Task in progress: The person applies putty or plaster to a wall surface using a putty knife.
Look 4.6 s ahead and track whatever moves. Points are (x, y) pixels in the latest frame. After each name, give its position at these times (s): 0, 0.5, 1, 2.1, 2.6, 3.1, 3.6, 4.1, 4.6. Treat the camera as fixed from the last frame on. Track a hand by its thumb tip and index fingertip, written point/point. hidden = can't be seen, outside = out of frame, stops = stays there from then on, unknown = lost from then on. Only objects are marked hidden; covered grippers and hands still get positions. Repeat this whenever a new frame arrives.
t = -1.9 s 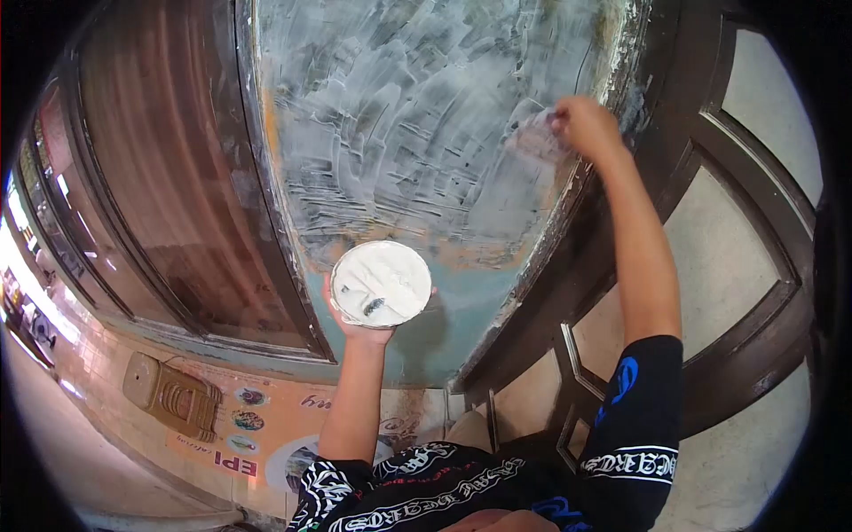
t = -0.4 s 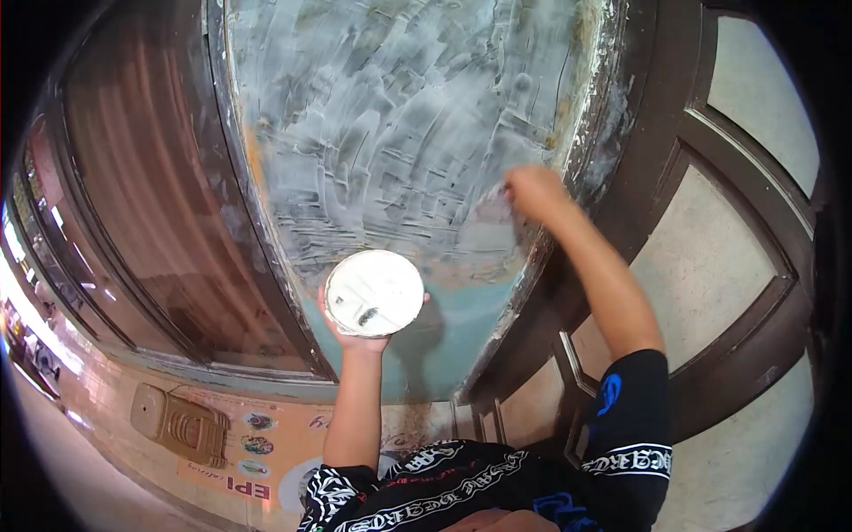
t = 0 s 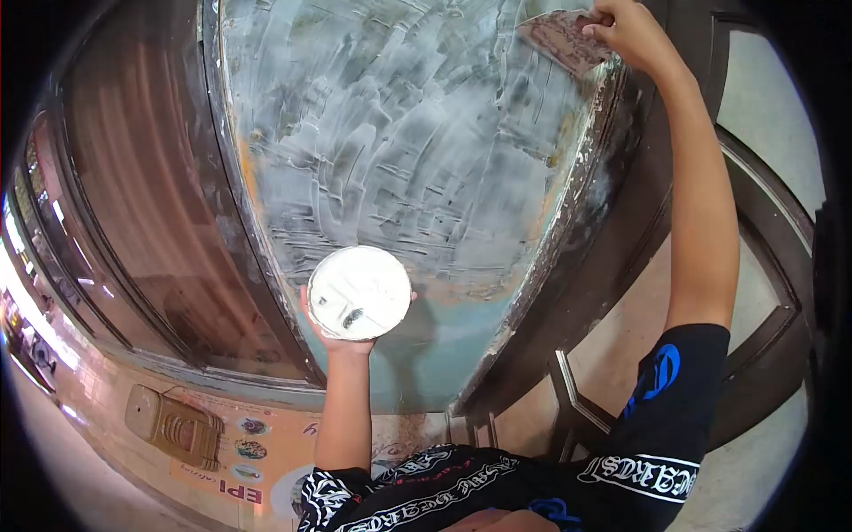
round tub of white putty: (359, 294) (357, 298) (357, 299) (407, 343) (427, 363) (421, 368) (437, 378) (432, 375) (432, 370)
flat putty-stained scraper blade: (566, 41) (545, 99) (556, 88) (446, 320) (444, 323) (460, 336) (458, 322) (457, 328) (470, 323)
left hand: (300, 288)/(342, 252) (302, 293)/(345, 258) (301, 294)/(344, 259) (352, 325)/(397, 299) (378, 341)/(423, 324) (374, 349)/(417, 330) (384, 357)/(426, 338) (382, 357)/(428, 335) (382, 350)/(427, 330)
right hand: (591, 32)/(590, 23) (561, 81)/(560, 69) (575, 66)/(575, 57) (457, 295)/(445, 293) (459, 307)/(448, 307) (474, 316)/(461, 309) (474, 317)/(460, 311) (474, 320)/(465, 311) (483, 316)/(475, 306)

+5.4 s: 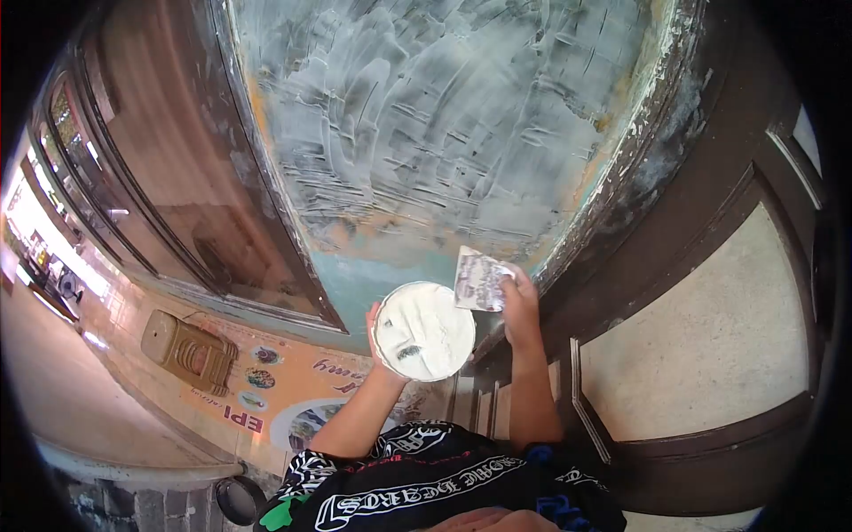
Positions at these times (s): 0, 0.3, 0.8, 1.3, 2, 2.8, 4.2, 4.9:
round tub of white putty: (425, 331) (422, 328) (411, 323) (389, 319) (322, 317) (298, 311) (306, 307) (289, 316)
flat putty-stained scraper blade: (482, 282) (473, 283) (482, 271) (425, 296) (353, 295) (336, 289) (323, 243) (328, 251)
left hand: (373, 304)/(427, 289) (374, 300)/(423, 286) (360, 301)/(407, 282) (337, 306)/(376, 278) (275, 303)/(314, 277) (261, 299)/(288, 275) (270, 307)/(294, 282) (255, 316)/(279, 288)
right hand: (499, 278)/(493, 264) (493, 276)/(489, 262) (499, 265)/(495, 259) (442, 270)/(432, 261) (358, 271)/(355, 270) (338, 267)/(338, 267) (335, 238)/(343, 236) (336, 249)/(345, 243)

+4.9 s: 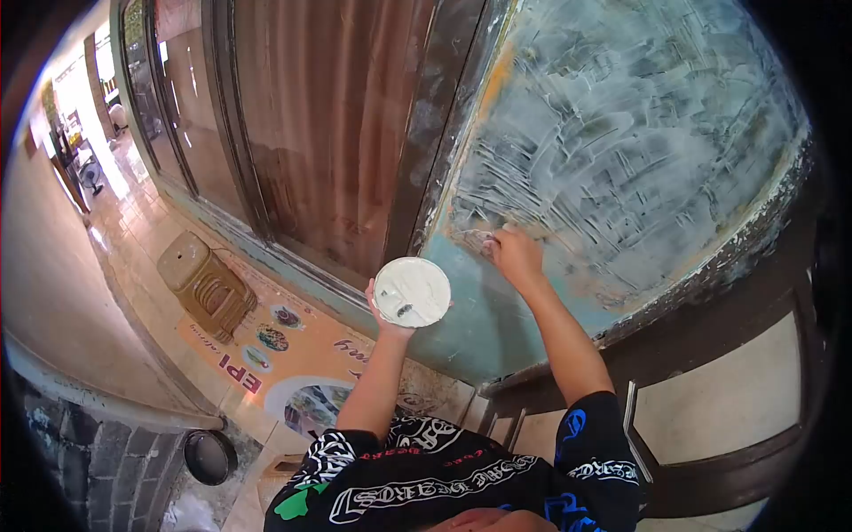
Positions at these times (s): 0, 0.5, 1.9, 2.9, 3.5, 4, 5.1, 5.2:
flat putty-stained scraper blade: (477, 242) (488, 232) (472, 225) (499, 235) (532, 232) (540, 233) (521, 264) (506, 269)
right hand: (489, 243)/(496, 241) (499, 235)/(507, 232) (480, 227)/(492, 229) (514, 234)/(521, 235) (539, 234)/(547, 234) (548, 232)/(557, 233) (533, 262)/(541, 264) (514, 266)/(523, 268)

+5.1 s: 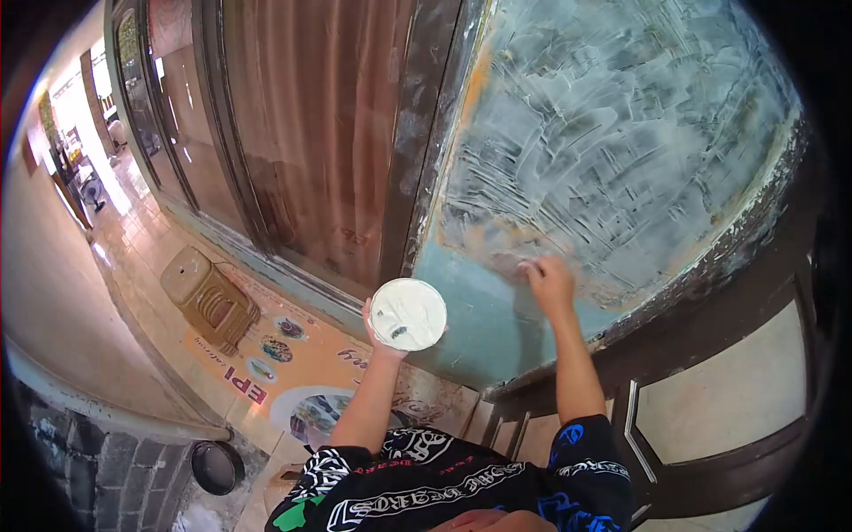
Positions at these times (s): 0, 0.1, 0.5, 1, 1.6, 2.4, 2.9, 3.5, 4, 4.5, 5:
round tub of white putty: (409, 315) (410, 316) (417, 320) (442, 322) (457, 314) (428, 309) (425, 304) (418, 303) (412, 306) (404, 310) (405, 312)
flat putty-stained scraper blade: (513, 267) (498, 273) (527, 265) (536, 279) (488, 308) (466, 294) (476, 223) (477, 219) (477, 223) (453, 238) (455, 233)
left hand: (366, 299)/(406, 281) (365, 301)/(404, 282) (371, 306)/(407, 287) (401, 306)/(441, 289) (415, 297)/(450, 281) (388, 292)/(422, 277) (385, 287)/(419, 272) (381, 286)/(415, 271) (372, 290)/(407, 274) (364, 296)/(401, 280) (363, 296)/(403, 280)
right hand: (524, 265)/(533, 267) (506, 270)/(516, 271) (538, 262)/(546, 264) (556, 274)/(558, 280) (502, 289)/(503, 297) (481, 275)/(480, 280) (481, 222)/(488, 222) (485, 216)/(492, 218) (490, 218)/(496, 217) (464, 236)/(472, 236) (467, 232)/(478, 232)

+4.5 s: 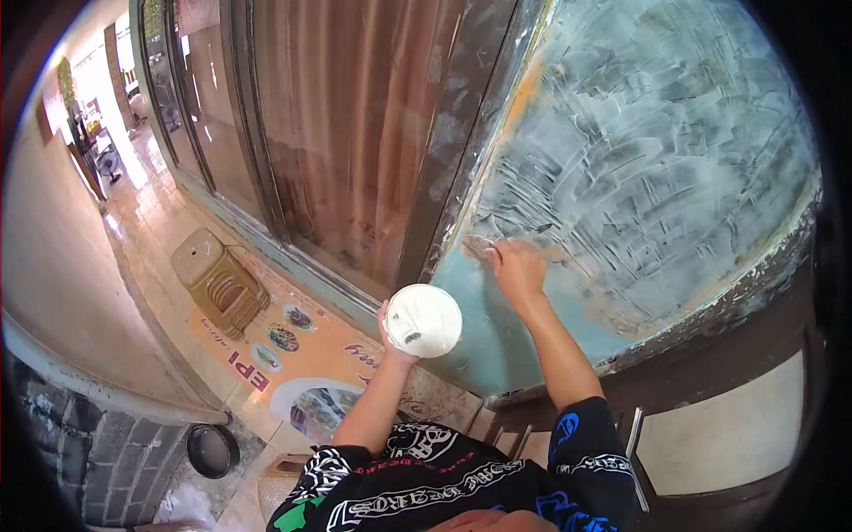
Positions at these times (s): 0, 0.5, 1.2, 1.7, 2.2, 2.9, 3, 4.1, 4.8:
round tub of white putty: (423, 321) (424, 323) (414, 331) (419, 333) (423, 337) (436, 339) (439, 341) (460, 349) (461, 340)
flat putty-stained scraper blade: (481, 251) (484, 247) (527, 240) (537, 252) (555, 244) (510, 267) (542, 254) (570, 261) (532, 324)
left hand: (384, 303)/(422, 289) (383, 303)/(426, 290) (375, 312)/(411, 298) (378, 312)/(419, 299) (385, 316)/(424, 302) (394, 320)/(434, 305) (401, 320)/(439, 305) (413, 334)/(452, 316) (417, 325)/(453, 308)
right hand: (492, 251)/(501, 251) (496, 247)/(506, 248) (534, 245)/(541, 250) (542, 256)/(550, 260) (559, 253)/(566, 259) (523, 271)/(531, 273) (551, 255)/(559, 260) (576, 267)/(582, 276) (557, 314)/(550, 319)

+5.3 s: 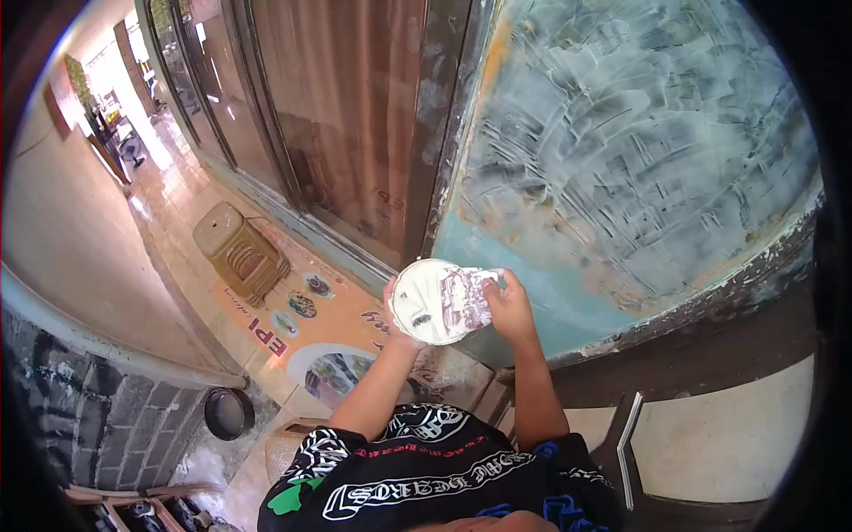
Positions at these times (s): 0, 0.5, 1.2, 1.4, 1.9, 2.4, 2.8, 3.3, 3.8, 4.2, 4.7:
round tub of white putty: (434, 302) (427, 295) (461, 315) (452, 320) (456, 316) (457, 320) (445, 314) (439, 316) (431, 318) (439, 319) (444, 319)
flat putty-stained scraper blade: (469, 299) (459, 294) (559, 242) (568, 245) (542, 256) (547, 244) (531, 253) (533, 249) (536, 252) (539, 263) (542, 273)
left hand: (391, 277)/(431, 262) (386, 265)/(425, 255) (419, 291)/(464, 280) (411, 297)/(450, 286) (414, 297)/(456, 280) (414, 301)/(458, 283) (401, 296)/(444, 276) (396, 298)/(436, 280) (382, 301)/(427, 280) (394, 301)/(437, 283) (398, 301)/(444, 281)
right hand: (484, 280)/(483, 275) (476, 276)/(475, 268) (572, 246)/(574, 245) (581, 257)/(582, 256) (560, 256)/(563, 255) (558, 247)/(563, 250) (541, 257)/(548, 260) (548, 255)/(551, 255) (542, 258)/(549, 257) (551, 269)/(557, 267) (556, 275)/(562, 275)

